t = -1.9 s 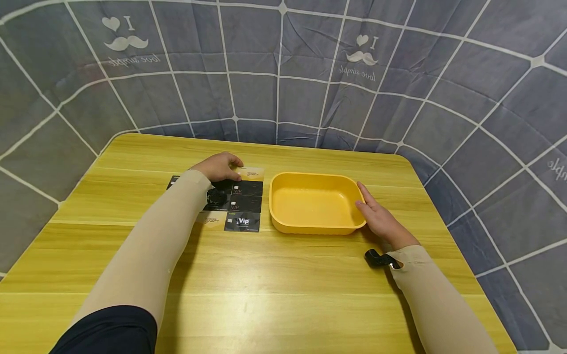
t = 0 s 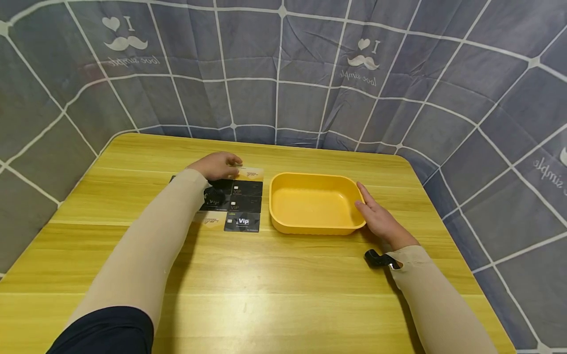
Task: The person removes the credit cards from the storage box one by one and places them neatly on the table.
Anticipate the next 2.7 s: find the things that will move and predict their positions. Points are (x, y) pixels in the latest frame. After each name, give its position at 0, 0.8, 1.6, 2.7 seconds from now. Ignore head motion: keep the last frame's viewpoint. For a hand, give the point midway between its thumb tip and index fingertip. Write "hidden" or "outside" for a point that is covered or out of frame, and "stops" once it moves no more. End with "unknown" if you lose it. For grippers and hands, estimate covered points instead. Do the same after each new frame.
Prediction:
left hand: (237, 167) (207, 152) (191, 171) unknown
right hand: (354, 191) (358, 193) (375, 193) unknown

